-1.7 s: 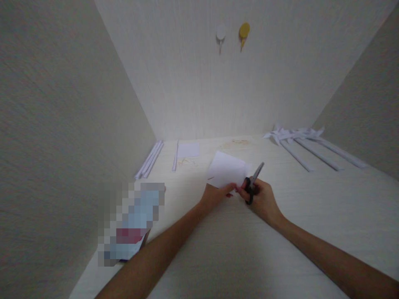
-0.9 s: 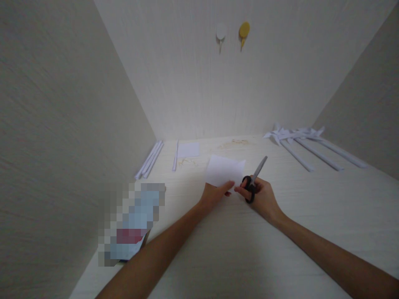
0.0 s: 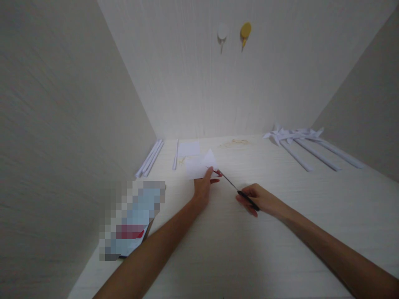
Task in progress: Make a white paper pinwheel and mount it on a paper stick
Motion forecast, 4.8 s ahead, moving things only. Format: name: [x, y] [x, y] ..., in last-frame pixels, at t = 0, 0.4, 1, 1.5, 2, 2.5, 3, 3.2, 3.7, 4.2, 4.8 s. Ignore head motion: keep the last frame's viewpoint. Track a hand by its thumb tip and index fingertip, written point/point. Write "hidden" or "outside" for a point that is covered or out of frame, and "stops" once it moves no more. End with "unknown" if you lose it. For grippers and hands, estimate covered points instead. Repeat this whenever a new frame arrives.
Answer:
white paper square with diagonal cuts: [201, 166] [201, 166] [202, 166] [202, 166] [203, 166] [228, 173] [234, 178] [237, 181] [238, 190] [224, 170] [226, 169]
black-handled scissors: [237, 190] [237, 191] [237, 191] [236, 191] [238, 186] [254, 171] [262, 166] [263, 166] [260, 166] [253, 172] [249, 175]
left hand: [213, 167]/[216, 169] [214, 167]/[215, 169] [213, 168]/[214, 169] [213, 167]/[214, 169] [214, 167]/[215, 170] [237, 185]/[234, 181] [228, 178]/[228, 177] [233, 187]/[233, 180] [237, 198]/[238, 187] [229, 175]/[227, 174] [234, 181]/[230, 184]
right hand: [234, 198]/[251, 210] [233, 198]/[251, 211] [233, 198]/[251, 210] [233, 199]/[250, 209] [233, 194]/[248, 204] [239, 182]/[245, 184] [248, 177]/[252, 175] [250, 176]/[252, 173] [247, 176]/[249, 175] [240, 180]/[242, 181] [236, 192]/[240, 187]

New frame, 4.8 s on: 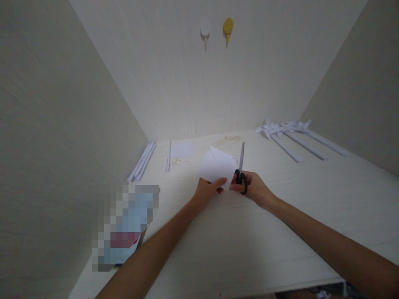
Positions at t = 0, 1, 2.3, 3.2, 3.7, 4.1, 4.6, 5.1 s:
white paper square with diagonal cuts: [219, 167] [219, 167] [216, 169] [205, 164] [194, 164] stops
black-handled scissors: [241, 171] [238, 173] [238, 170] [233, 170] [230, 189] stops
left hand: [227, 179]/[223, 182] [227, 180]/[223, 186] [224, 179]/[222, 181] [215, 170]/[214, 175] [202, 164]/[202, 166] [207, 166]/[207, 167] stops
right hand: [229, 189]/[233, 184] [226, 191]/[232, 183] [224, 181]/[232, 181] [226, 184]/[230, 181] [225, 195]/[240, 206] stops

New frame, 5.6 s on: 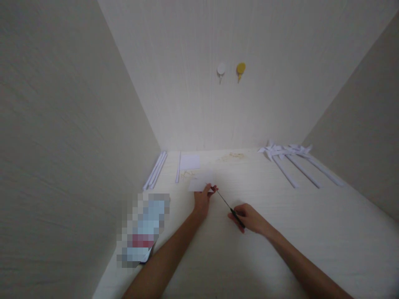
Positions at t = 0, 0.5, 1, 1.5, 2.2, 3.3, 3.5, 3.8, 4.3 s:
white paper square with diagonal cuts: [203, 182] [224, 189] [231, 194] [231, 201] [220, 185] [217, 188] [218, 188] stops
black-handled scissors: [230, 208] [248, 191] [254, 187] [252, 187] [241, 193] stops
left hand: [212, 184]/[210, 184] [231, 202]/[229, 195] [221, 191]/[228, 195] [230, 210]/[232, 204] [227, 195]/[225, 195] [225, 194]/[223, 190] [227, 195]/[225, 194] stops
right hand: [226, 215]/[239, 224] [234, 200]/[240, 201] [243, 194]/[247, 196] [244, 192]/[246, 196] [229, 202]/[234, 202] [228, 207]/[233, 204] [228, 207]/[234, 204] [227, 205]/[235, 204] [227, 202]/[235, 203]

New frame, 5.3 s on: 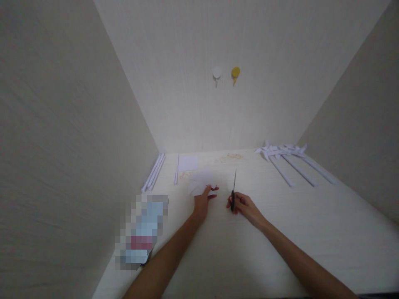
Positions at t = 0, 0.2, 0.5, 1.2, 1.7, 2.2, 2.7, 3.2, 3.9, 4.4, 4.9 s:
black-handled scissors: [234, 191] [231, 195] [230, 203] [229, 205] [229, 205] [228, 205] [229, 206] [229, 204] [247, 189] stops
left hand: [211, 185]/[212, 186] [209, 185]/[210, 185] [209, 185]/[211, 186] [209, 185]/[210, 187] [209, 185]/[210, 187] [209, 185]/[210, 187] [209, 186]/[210, 187] [206, 183]/[206, 184] [213, 188]/[215, 191] stops
right hand: [229, 198]/[229, 202] [229, 202]/[229, 208] [230, 210]/[235, 218] [229, 210]/[235, 219] [229, 210]/[235, 219] [228, 209]/[235, 219] [228, 210]/[236, 220] [230, 209]/[233, 217] [252, 194]/[253, 193] [252, 194]/[253, 193] [251, 189]/[252, 188]

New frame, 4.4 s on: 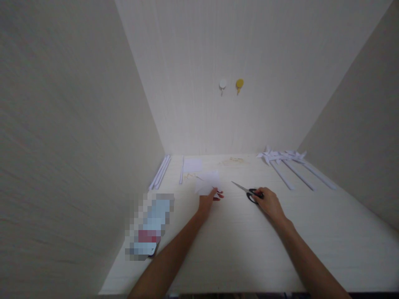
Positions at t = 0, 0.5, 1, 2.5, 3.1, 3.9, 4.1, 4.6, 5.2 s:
white paper square with diagonal cuts: [208, 184] [209, 184] [217, 187] [217, 186] [218, 187] [223, 189] [222, 189] [226, 188] [227, 189]
left hand: [218, 187]/[220, 192] [218, 188]/[220, 192] [224, 193]/[225, 198] [224, 194]/[225, 198] [224, 193]/[225, 199] [217, 187]/[222, 188] unknown
right hand: [253, 196]/[255, 195] [253, 190]/[254, 190] [231, 191]/[230, 201] [228, 202]/[229, 203] [228, 201]/[230, 203] [230, 197]/[235, 204] [232, 196]/[237, 203] [239, 188]/[241, 196] [232, 194]/[234, 204]

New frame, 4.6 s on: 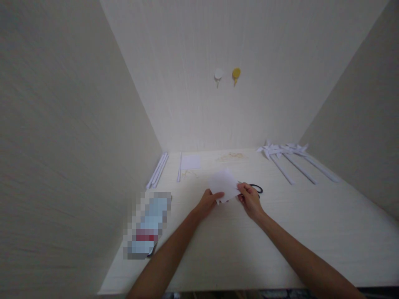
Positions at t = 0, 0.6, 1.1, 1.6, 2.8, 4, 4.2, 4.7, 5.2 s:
white paper square with diagonal cuts: [224, 185] [225, 185] [219, 186] [218, 182] stops
left hand: [225, 194]/[226, 191] [227, 194]/[227, 194] [223, 191]/[222, 187] [223, 190]/[221, 189] [222, 190]/[221, 187] [222, 190]/[219, 184] stops
right hand: [237, 185]/[239, 192] [230, 191]/[232, 200] [241, 182]/[237, 194] [224, 198]/[228, 204] [226, 197]/[228, 197] [224, 201]/[227, 200] stops

